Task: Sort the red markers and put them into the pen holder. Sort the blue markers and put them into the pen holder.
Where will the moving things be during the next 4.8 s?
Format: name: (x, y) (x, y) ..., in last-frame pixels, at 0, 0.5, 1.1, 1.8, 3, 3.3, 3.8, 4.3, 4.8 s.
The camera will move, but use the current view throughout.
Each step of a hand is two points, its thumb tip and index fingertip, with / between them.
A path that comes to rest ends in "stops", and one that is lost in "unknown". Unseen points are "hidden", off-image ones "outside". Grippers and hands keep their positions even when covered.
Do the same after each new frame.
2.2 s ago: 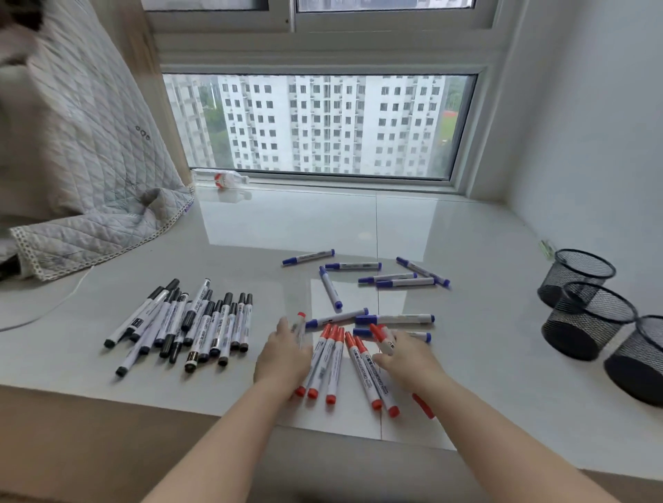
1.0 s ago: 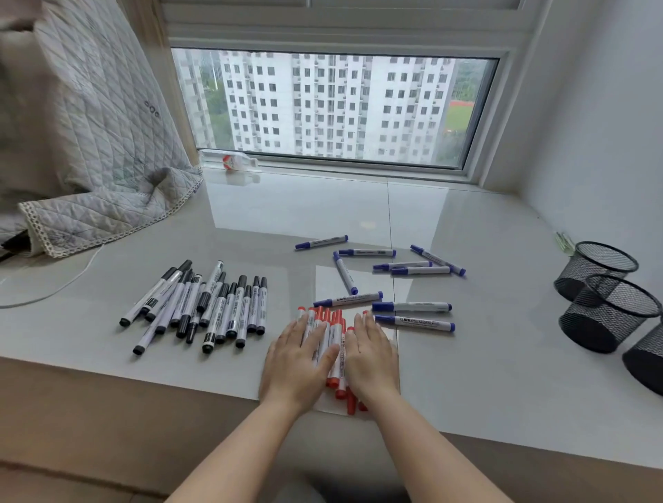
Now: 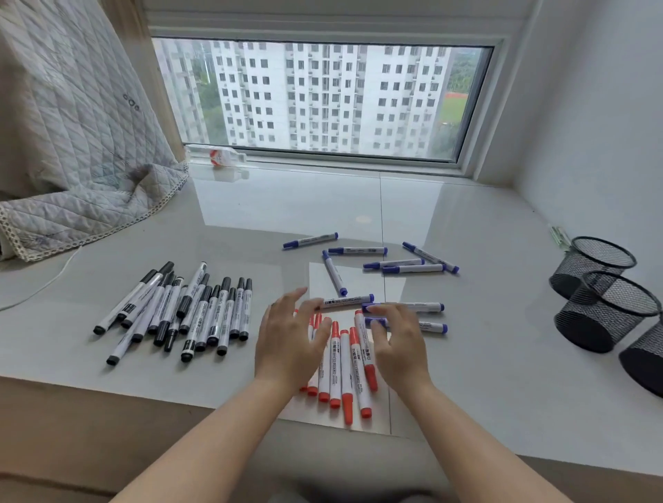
pair of blue markers: (340, 289) (341, 286) (337, 265) (358, 295) (430, 338) (428, 362) stops
bunch of three blue markers: (412, 308) (403, 306) (410, 282) (421, 304) (475, 351) (476, 337) (484, 366) stops
pair of blue markers: (311, 241) (311, 241) (311, 241) (311, 241) (311, 241) (311, 241) (315, 239) (359, 245) (386, 252)
left hand: (327, 315)/(320, 294) (363, 302)/(346, 277) (349, 262)/(328, 253) (365, 273)/(370, 265) (453, 327)/(428, 303) (420, 287)/(400, 269) (317, 236)/(312, 226) (359, 239)/(354, 242) (389, 252)/(376, 250)
right hand: (374, 320)/(366, 308) (399, 307)/(402, 292) (402, 288)/(402, 263) (419, 301)/(430, 297) (485, 347)/(499, 323) (473, 318)/(480, 304) (416, 264)/(409, 256) (406, 265)/(408, 263) (419, 261)/(423, 246)

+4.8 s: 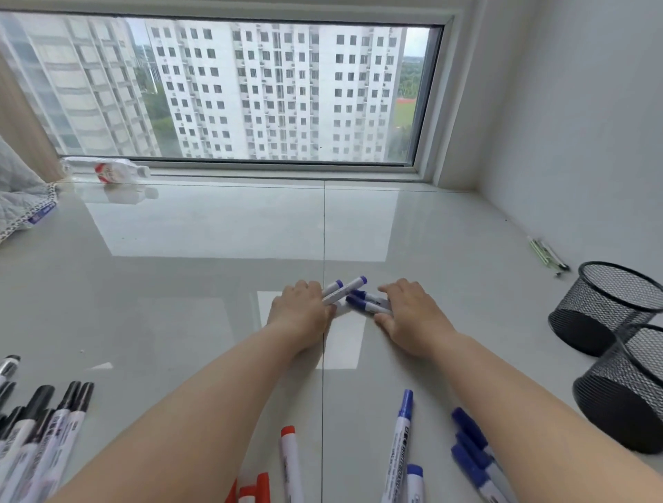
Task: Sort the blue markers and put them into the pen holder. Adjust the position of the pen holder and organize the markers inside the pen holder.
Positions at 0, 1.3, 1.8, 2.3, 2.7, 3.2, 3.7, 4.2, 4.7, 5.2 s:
pair of blue markers: (404, 465) (404, 465) (404, 465) outside outside outside outside outside stops
bunch of three blue markers: (489, 467) (489, 467) (489, 467) (483, 480) (489, 481) (496, 499) outside outside stops
pair of blue markers: (329, 297) (388, 429) (399, 467) outside outside (445, 491) (448, 489) (433, 493) stops
pair of blue markers: (378, 306) (518, 479) (540, 468) (530, 466) (525, 473) (530, 482) (528, 482) outside stops
left hand: (332, 298)/(315, 295) (393, 450)/(366, 433) (402, 470)/outside outside/(423, 448) outside/(469, 445) (483, 490)/(450, 421) (483, 485)/(450, 419) (589, 466)/(534, 372) outside/(576, 343) outside/(597, 344)
right hand: (375, 309)/(378, 285) outside/(542, 484) (569, 493)/(578, 476) (528, 483)/(561, 435) (527, 488)/(524, 425) outside/(521, 439) outside/(512, 438) outside outside outside

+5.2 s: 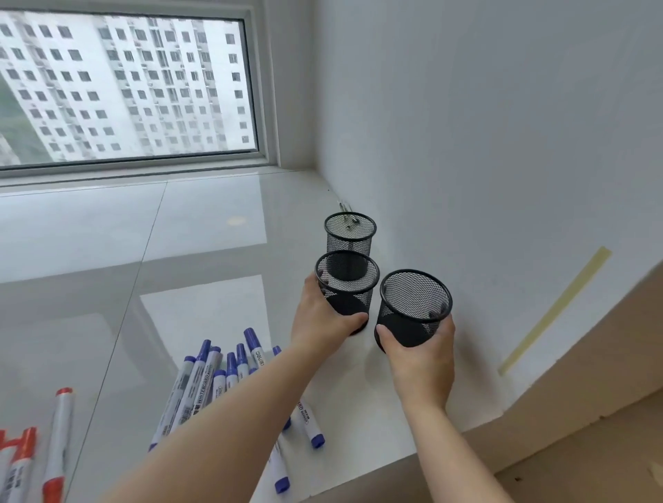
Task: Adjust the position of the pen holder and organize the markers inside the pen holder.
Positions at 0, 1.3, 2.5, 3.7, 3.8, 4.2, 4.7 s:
black mesh pen holder: (347, 291) outside outside stops
black mesh pen holder: (411, 310) (37, 281) stops
black mesh pen holder: (349, 244) hidden hidden (348, 244) (349, 244) (340, 250) (195, 267)
left hand: (365, 312)/(326, 270) outside outside (197, 306)/(181, 283) (195, 307)/(181, 282) (195, 307)/(180, 284) (88, 335)/(91, 318)
right hand: (379, 325)/(435, 303) (12, 314)/(61, 271) (35, 310)/(92, 263) (326, 262)/(369, 248) (325, 257)/(368, 243) (317, 262)/(358, 251) (170, 284)/(223, 260)

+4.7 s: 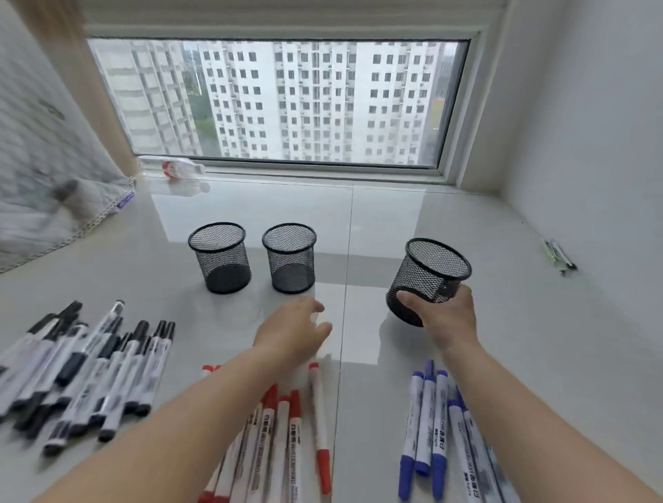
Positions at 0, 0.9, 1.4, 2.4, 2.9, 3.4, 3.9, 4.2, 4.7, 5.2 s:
black mesh pen holder: (427, 282) (356, 267) stops
bunch of black markers: (36, 347) (36, 347) (36, 347) (36, 347) (13, 355) (3, 358) outside outside outside (114, 186)
bunch of black markers: (52, 373) (52, 373) (52, 373) (52, 373) (37, 377) (42, 376) (39, 368) (32, 368) (33, 302) (215, 195)
left hand: (326, 318)/(322, 303) (236, 323)/(236, 323) (228, 333)/(234, 327) outside (20, 347)/(16, 329) (21, 350)/outside outside outside outside (146, 190)/(138, 206)
right hand: (400, 292)/(441, 279) (333, 281)/(373, 263) (337, 315)/(381, 286) (133, 381)/(130, 368) (34, 356)/(32, 346) (4, 371)/(60, 352) outside/(55, 348) (7, 367)/(34, 361) outside (195, 173)/(201, 184)

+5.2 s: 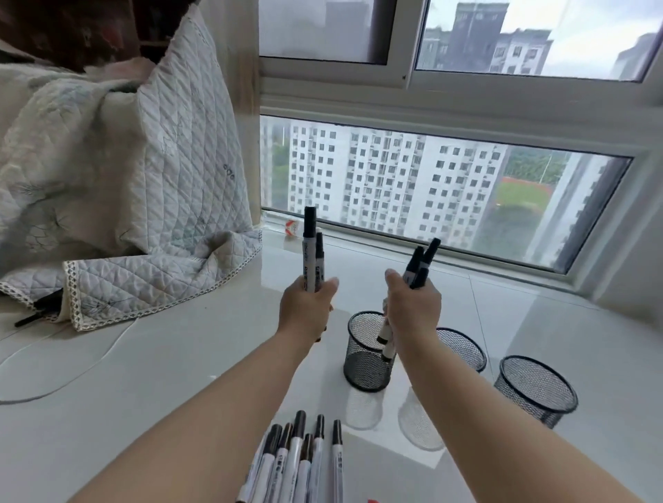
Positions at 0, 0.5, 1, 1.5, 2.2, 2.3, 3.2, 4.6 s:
bunch of black markers: (313, 272) (349, 297) (351, 320) (352, 345) (369, 349) stops
bunch of black markers: (407, 299) (394, 301) (401, 343) (401, 351) (384, 356) stops
pair of black markers: (224, 462) (224, 462) (224, 462) (224, 462) (224, 462) (223, 462) (212, 443) (212, 400)
bunch of black markers: (322, 462) (322, 462) (322, 462) (322, 462) (322, 462) (322, 462) (317, 479) (348, 407)
left hand: (334, 278)/(327, 293) (373, 297)/(372, 310) (377, 324)/(374, 340) (367, 329)/(362, 336) (249, 397)/(245, 384) (239, 415)/(228, 403) (216, 440)/(197, 427) (226, 401)/(219, 423)
right hand: (388, 272)/(398, 287) (382, 279)/(383, 293) (382, 324)/(381, 336) (389, 325)/(391, 334) (356, 405)/(356, 395) (347, 431)/(347, 416) (297, 451)/(337, 445) (326, 400)/(326, 410)

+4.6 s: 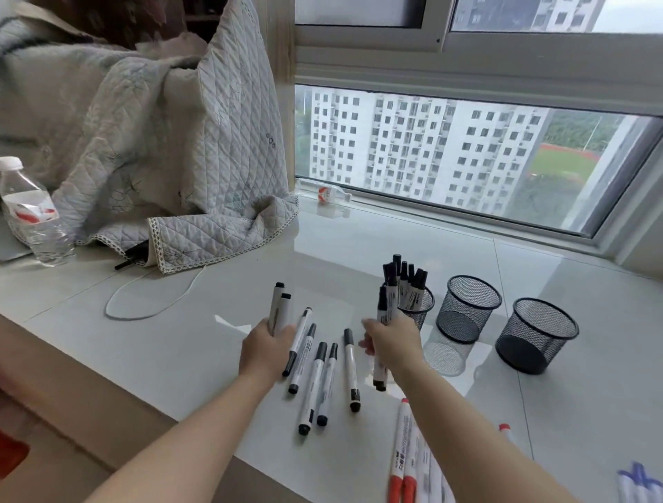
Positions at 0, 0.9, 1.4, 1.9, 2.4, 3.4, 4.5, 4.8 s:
pair of black markers: (278, 322) (381, 271) (386, 282) (393, 282) (392, 291) stops
bunch of black markers: (385, 327) (444, 274) (433, 284) (425, 295) (421, 300) stops
pair of black markers: (300, 351) (300, 351) (300, 351) (300, 351) (300, 351) (295, 345) (269, 342) (287, 311)
bunch of black markers: (329, 381) (329, 381) (329, 381) (329, 381) (329, 381) (334, 381) (350, 365) (378, 319)
left hand: (289, 322)/(284, 337) (396, 261)/(395, 276) (401, 281)/(402, 290) (402, 276)/(388, 253) (385, 290)/(382, 264) (301, 351)/(288, 337) (278, 345)/(277, 357) (300, 315)/(299, 325)
right hand: (367, 322)/(368, 328) (430, 255)/(432, 272) (410, 277)/(415, 288) (422, 283)/(438, 267) (432, 292)/(432, 265) (321, 367)/(355, 338) (335, 364)/(338, 368) (355, 316)/(364, 315)

